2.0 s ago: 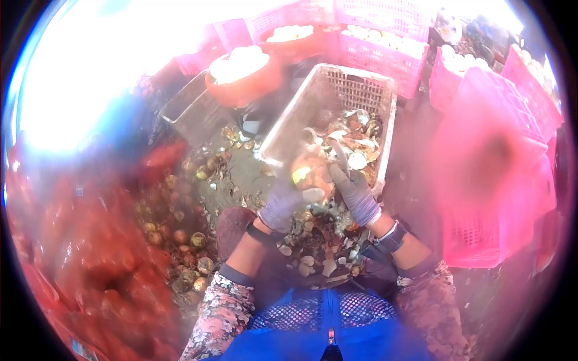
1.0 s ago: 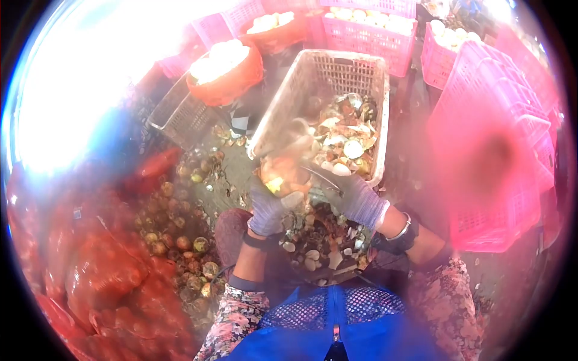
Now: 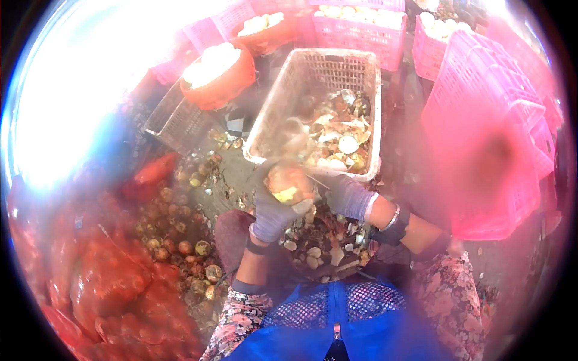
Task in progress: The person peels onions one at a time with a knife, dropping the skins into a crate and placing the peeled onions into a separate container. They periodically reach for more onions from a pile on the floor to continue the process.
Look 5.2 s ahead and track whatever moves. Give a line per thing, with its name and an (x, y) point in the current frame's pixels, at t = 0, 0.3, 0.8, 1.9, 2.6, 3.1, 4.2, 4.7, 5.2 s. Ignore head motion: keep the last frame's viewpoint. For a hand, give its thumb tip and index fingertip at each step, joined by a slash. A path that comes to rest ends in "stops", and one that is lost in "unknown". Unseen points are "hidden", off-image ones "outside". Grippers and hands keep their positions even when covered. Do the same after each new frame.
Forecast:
large yellow onion: (288, 184) (293, 186) (291, 190) (304, 177) (274, 175) (293, 177) (299, 195) (296, 201) (294, 206)
small peeling knife: (317, 181) (321, 185) hidden (352, 149) (337, 163) (325, 173) hidden hidden (335, 192)
left hand: (310, 197)/(283, 163) (300, 194)/(296, 175) (256, 196)/(285, 167) (303, 187)/(309, 165) (254, 178)/(281, 156) (309, 192)/(287, 161) (294, 202)/(301, 175) (259, 194)/(292, 178) (276, 202)/(299, 184)
right hand: (322, 194)/(301, 169) (324, 189)/(307, 166) (326, 184)/(302, 161) (326, 170)/(328, 153) (344, 152)/(322, 164) (318, 186)/(306, 161) (326, 183)/(307, 157) (323, 191)/(307, 177) (329, 204)/(312, 172)

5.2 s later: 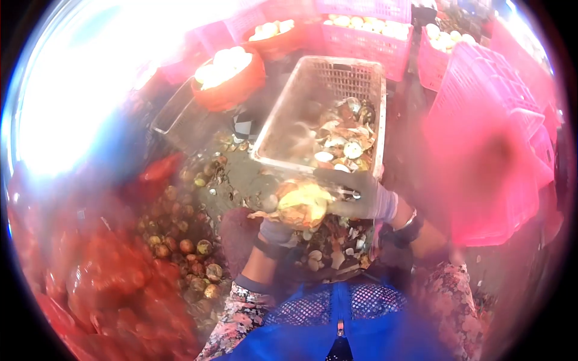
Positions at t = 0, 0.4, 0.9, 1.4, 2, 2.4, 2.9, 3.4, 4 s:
large yellow onion: (302, 204) (324, 198) (315, 187) (313, 189) (316, 187) (320, 189) (308, 183) (312, 183) (307, 180)
small peeling knife: (341, 191) (339, 202) (360, 142) (326, 176) (330, 177) (336, 176) (344, 173) (337, 170) hidden
left hand: (285, 199)/(307, 184) (325, 201)/(323, 180) (321, 199)/(316, 169) (328, 196)/(312, 176) (323, 199)/(305, 174) (323, 205)/(308, 172) (318, 195)/(297, 171) (321, 196)/(302, 173) (317, 202)/(313, 178)
right hand: (335, 202)/(320, 172) (337, 197)/(325, 177) (350, 154)/(354, 124) (338, 189)/(324, 163) (331, 194)/(322, 165) (335, 190)/(323, 172) (336, 183)/(333, 162) (330, 192)/(327, 182) (333, 180)/(329, 173)

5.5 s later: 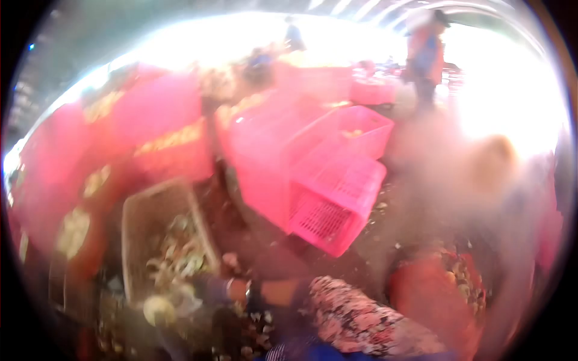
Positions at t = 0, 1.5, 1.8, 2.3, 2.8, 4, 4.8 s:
large yellow onion: (159, 310) (161, 305) (151, 311) (150, 308) (161, 306) (170, 314) (174, 320)
small peeling knife: hidden (176, 289) (166, 290) (176, 280) (178, 297) (185, 306) (175, 289)
left hand: (173, 300)/(157, 292) (154, 310)/(169, 299) (138, 317)/(149, 298) (165, 314)/(150, 300) (183, 313)/(147, 297) (191, 313)/(155, 303) (167, 334)/(178, 304)
right hand: (184, 298)/(175, 288) (182, 310)/(176, 309) (181, 308)/(169, 301) (180, 288)/(162, 271) (181, 307)/(161, 289) (187, 297)/(162, 287) (185, 290)/(167, 283)

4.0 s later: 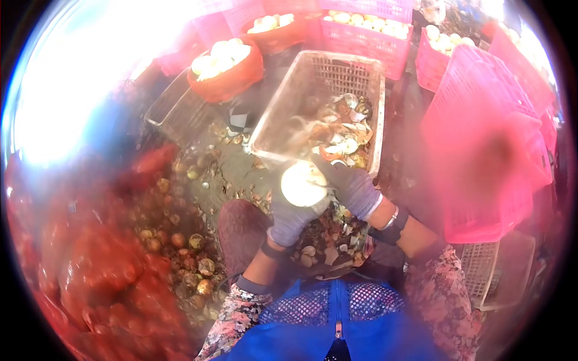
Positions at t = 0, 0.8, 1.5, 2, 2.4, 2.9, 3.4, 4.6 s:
large yellow onion: (303, 184) (306, 196) (299, 189) (295, 179) (285, 172) (238, 131) hidden hidden
small peeling knife: (322, 185) (318, 160) (339, 172) (331, 189) (336, 169) (346, 168) (365, 155) hidden
left hand: (328, 198)/(295, 163) (290, 207)/(323, 179) (314, 218)/(294, 162) (320, 199)/(283, 154) (288, 183)/(295, 163) (237, 128)/(244, 124) (281, 36)/(272, 21) (229, 269)/(231, 271)
right hand: (330, 177)/(314, 151) (328, 167)/(315, 149) (341, 181)/(327, 156) (330, 192)/(317, 163) (337, 180)/(325, 159) (348, 174)/(334, 154) (360, 163)/(351, 141) (311, 206)/(295, 195)

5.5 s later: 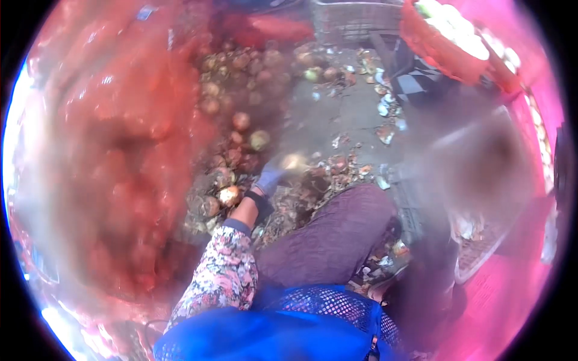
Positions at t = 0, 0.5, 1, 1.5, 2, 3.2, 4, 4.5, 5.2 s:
brown-skinned onion: (292, 164) (520, 290) hidden hidden hidden hidden hidden hidden hidden
small peeling knife: hidden (493, 227) (485, 277) (468, 273) (461, 270) hidden hidden (495, 276) (501, 265)
left hand: (297, 171)/(291, 156) (459, 249)/(503, 216) (472, 295)/(492, 248) (452, 273)/(477, 222) (454, 259)/(484, 239) (458, 274)/(455, 255) (455, 280)/(458, 243) (465, 279)/(467, 240) (461, 273)/(466, 240)
right hand: (428, 237)/(428, 220) (488, 241)/(473, 218) (480, 279)/(488, 259) (459, 282)/(479, 257) (456, 277)/(470, 253) (452, 266)/(465, 247) (455, 293)/(467, 263) (488, 285)/(477, 274) (495, 268)/(488, 255)

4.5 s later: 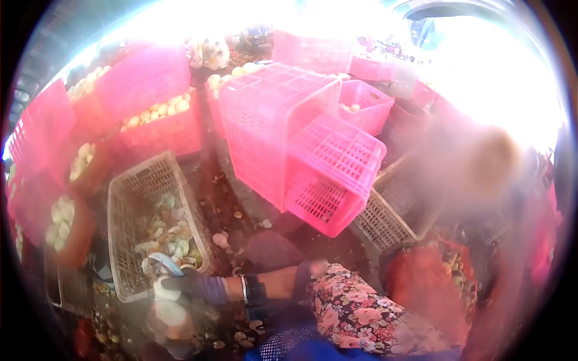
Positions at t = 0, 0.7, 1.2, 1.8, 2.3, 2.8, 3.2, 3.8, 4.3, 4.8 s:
brown-skinned onion: (172, 318) (156, 307) (148, 311) (148, 306) (159, 310) (162, 313) (159, 318) (177, 315) (171, 304) (169, 306)
small peeling knife: (165, 263) (167, 243) (167, 268) (170, 297) (179, 296) (177, 294) (176, 293) (174, 290) (165, 245) (174, 274)
left hand: (173, 299)/(159, 286) (175, 297)/(159, 286) (178, 293)/(162, 284) (164, 304)/(136, 297) (178, 308)/(143, 301) (181, 311)/(147, 305) (145, 330)/(159, 300) (176, 323)/(172, 299) (186, 306)/(162, 297) (185, 307)/(158, 297)
right hand: (162, 283)/(164, 290) (159, 265)/(157, 270) (162, 299)/(155, 286) (176, 298)/(158, 289) (181, 297)/(167, 292) (176, 294)/(163, 284) (177, 293)/(151, 287) (178, 304)/(156, 285) (168, 272)/(161, 261) (180, 285)/(160, 272)

